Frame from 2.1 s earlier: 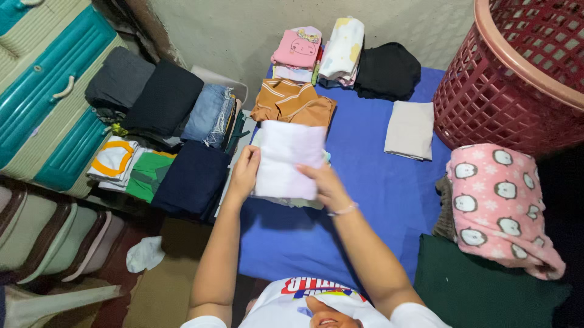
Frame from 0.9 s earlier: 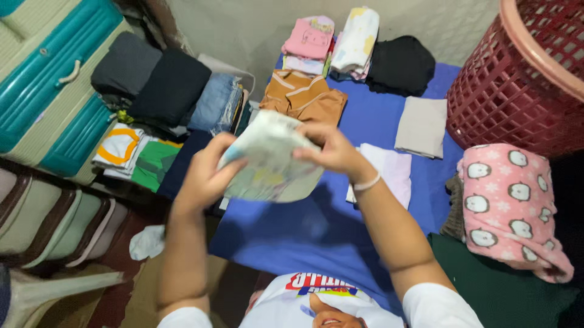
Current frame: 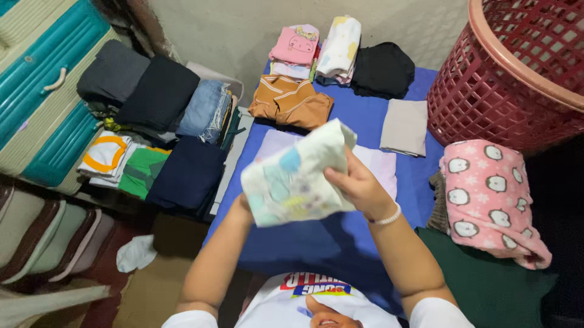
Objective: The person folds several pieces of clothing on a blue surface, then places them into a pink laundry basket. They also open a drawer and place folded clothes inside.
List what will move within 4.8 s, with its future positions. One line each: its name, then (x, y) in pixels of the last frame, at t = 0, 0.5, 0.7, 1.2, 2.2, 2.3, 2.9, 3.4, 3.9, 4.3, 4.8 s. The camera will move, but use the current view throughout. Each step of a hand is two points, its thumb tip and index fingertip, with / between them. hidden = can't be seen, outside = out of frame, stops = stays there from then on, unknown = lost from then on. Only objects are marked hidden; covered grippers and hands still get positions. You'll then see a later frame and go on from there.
pale green printed cloth: (299, 176) (350, 112) (384, 62) (354, 188) (353, 184) (354, 183) (354, 169) (416, 113) (378, 179) (369, 170) (373, 169)
left hand: (267, 162)/(296, 163) (333, 63)/(354, 69) (360, 39)/(375, 32) (332, 247)/(344, 230) (318, 239)/(315, 210) (321, 237)/(333, 209) (328, 199)/(332, 170) (369, 124)/(375, 111) (351, 193)/(354, 187) (349, 156)/(343, 147) (373, 173)/(374, 147)
right hand: (328, 174)/(323, 140) (392, 90)/(379, 76) (420, 50)/(412, 29) (375, 235)/(367, 229) (396, 233)/(376, 201) (390, 238)/(370, 201) (379, 185)/(370, 168) (460, 123)/(452, 135) (418, 195)/(406, 197) (391, 171)/(410, 152) (379, 167)/(382, 143)

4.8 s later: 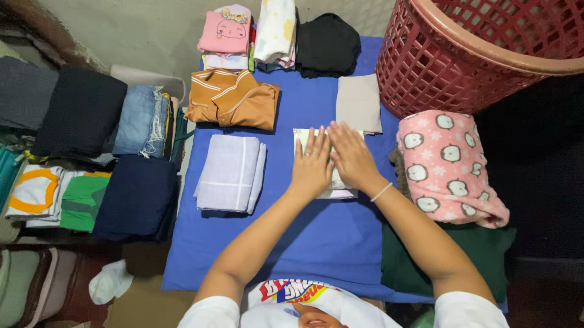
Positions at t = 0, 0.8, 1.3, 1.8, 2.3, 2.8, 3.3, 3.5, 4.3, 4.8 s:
pale green printed cloth: (328, 159) (325, 153) (315, 169) (328, 161) stops
lavender cloth with white stripes: (229, 173) (229, 173) (229, 173) (229, 173) (229, 173) (229, 173) (226, 175) (230, 179) (314, 129) (342, 170)
lavender cloth with white stripes: hidden hidden hidden hidden hidden hidden hidden hidden (244, 177) (298, 132)
left hand: (330, 162)/(326, 135) (307, 178)/(288, 152) (300, 168)/(316, 162) (311, 158)/(295, 140) (331, 160)/(328, 135) (299, 171)/(300, 155) (205, 162)/(208, 158) (212, 171)/(211, 166) (241, 174)/(234, 166) (279, 125)/(282, 112)
right hand: (335, 155)/(332, 131) (331, 168)/(325, 148) (331, 157)/(351, 130) (346, 164)/(355, 148) (327, 151)/(331, 133) (318, 158)/(328, 138) (238, 170)/(243, 162) (233, 175)/(245, 161) (319, 130)/(317, 108) (335, 157)/(333, 141)

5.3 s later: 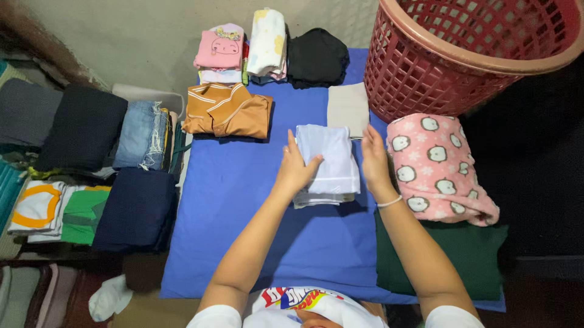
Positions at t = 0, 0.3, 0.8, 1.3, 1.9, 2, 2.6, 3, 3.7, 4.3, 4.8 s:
pale green printed cloth: (324, 199) (316, 186) (305, 169) (296, 156) (294, 128) (291, 120) (291, 113) (290, 93) outside outside outside
lavender cloth with white stripes: (327, 159) (324, 162) (324, 166) (326, 163) (323, 164) (322, 164) (320, 162) (318, 151) (345, 107) outside outside
pink laundry basket: (464, 52) (464, 52) (464, 52) (464, 52) (464, 52) (464, 52) (464, 52) (464, 52) (464, 52) (452, 46) (448, 34)
left hand: (318, 158)/(289, 133) (320, 160)/(314, 139) (318, 168)/(311, 146) (318, 162)/(294, 153) (321, 162)/(295, 155) (319, 161)/(294, 151) (311, 162)/(306, 152) (306, 156)/(299, 142) (335, 102)/(325, 93) outside outside
right hand: (367, 137)/(367, 124) (322, 158)/(322, 136) (323, 162)/(320, 144) (335, 156)/(346, 140) (331, 161)/(343, 140) (329, 161)/(342, 139) (325, 158)/(344, 136) (323, 146)/(341, 123) (370, 91)/(370, 88) (553, 26)/(556, 16) (564, 36)/outside

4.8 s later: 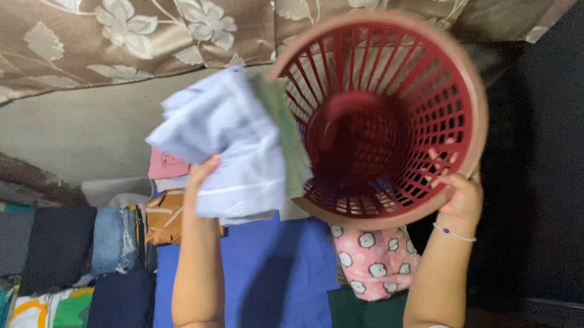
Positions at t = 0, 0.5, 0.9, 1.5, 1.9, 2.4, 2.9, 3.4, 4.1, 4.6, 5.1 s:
pale green printed cloth: (288, 137) (96, 251) outside outside (139, 302) (170, 313) (196, 323) (198, 322) outside (193, 326) (195, 326)
lavender cloth with white stripes: (228, 144) outside outside outside outside (169, 325) stops
pink laundry basket: (374, 123) (266, 185) (204, 317) outside outside outside outside outside stops
pink penguin-print blanket: (374, 260) (374, 260) (374, 260) (374, 260) (374, 260) (374, 260) (374, 260) (374, 260) (366, 281) (370, 277) (361, 277)
left hand: (217, 159)/(223, 140) (94, 254)/(99, 223) outside outside outside/(151, 312) (153, 326)/(165, 311) (144, 322)/(147, 308) (146, 326)/(145, 320) outside stops
right hand: (444, 179)/(461, 141) (374, 243)/(376, 190) outside/(297, 305) outside outside outside outside (309, 318)/(316, 293) (355, 294)/(382, 281) (362, 283)/(380, 278) (360, 281)/(368, 278)

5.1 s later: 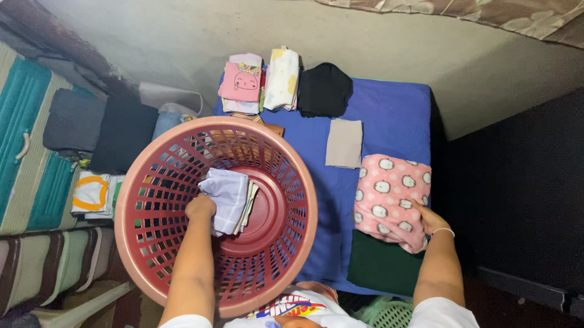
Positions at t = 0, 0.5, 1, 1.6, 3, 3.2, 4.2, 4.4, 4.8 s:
lavender cloth with white stripes: (225, 200) (228, 199) (223, 199) hidden (212, 173) (211, 181) (220, 190) (221, 190) (217, 201)
pink penguin-print blanket: (392, 200) (375, 185) (361, 172) (220, 204) (238, 210) (234, 221) (233, 234) (235, 234) (237, 236)
left hand: (207, 195)/(201, 197) (212, 194)/(208, 191) (223, 196)/(204, 176) (168, 170)/(211, 171) (225, 187)/(233, 182) (225, 199)/(239, 183) (225, 199)/(210, 182) (226, 197)/(212, 183) (225, 205)/(228, 184)
right hand: (407, 194)/(406, 198) (385, 189)/(374, 188) (377, 200)/(370, 186) (245, 213)/(246, 194) (238, 233)/(235, 192) (233, 208)/(233, 158) (243, 218)/(230, 201) stops

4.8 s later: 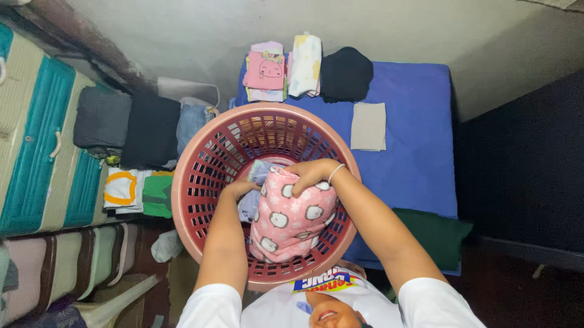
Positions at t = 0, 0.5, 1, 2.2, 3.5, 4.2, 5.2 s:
pale green printed cloth: hidden (194, 146) (251, 189) (234, 179) (216, 179) (230, 181) hidden
lavender cloth with white stripes: (254, 187) (217, 186) (203, 196) (186, 190) (162, 190) (179, 191) (225, 189)
pink penguin-print blanket: (292, 215) (281, 208) (281, 200) (243, 209) (243, 209) (243, 209) hidden
dark green folded garment: (433, 238) (433, 238) (433, 238) (426, 238) (281, 187) (288, 187) (289, 182)
left hand: (264, 189)/(262, 170) (208, 183)/(204, 152) (188, 193)/(190, 172) (173, 189)/(181, 174) (158, 191)/(178, 172) (169, 194)/(182, 179) (213, 186)/(210, 167)
right hand: (297, 196)/(281, 183) (277, 170)/(272, 166) (288, 199)/(289, 198) (438, 239)/(437, 258) (294, 173)/(292, 157) (293, 192)/(276, 170) (307, 123)/(301, 127)

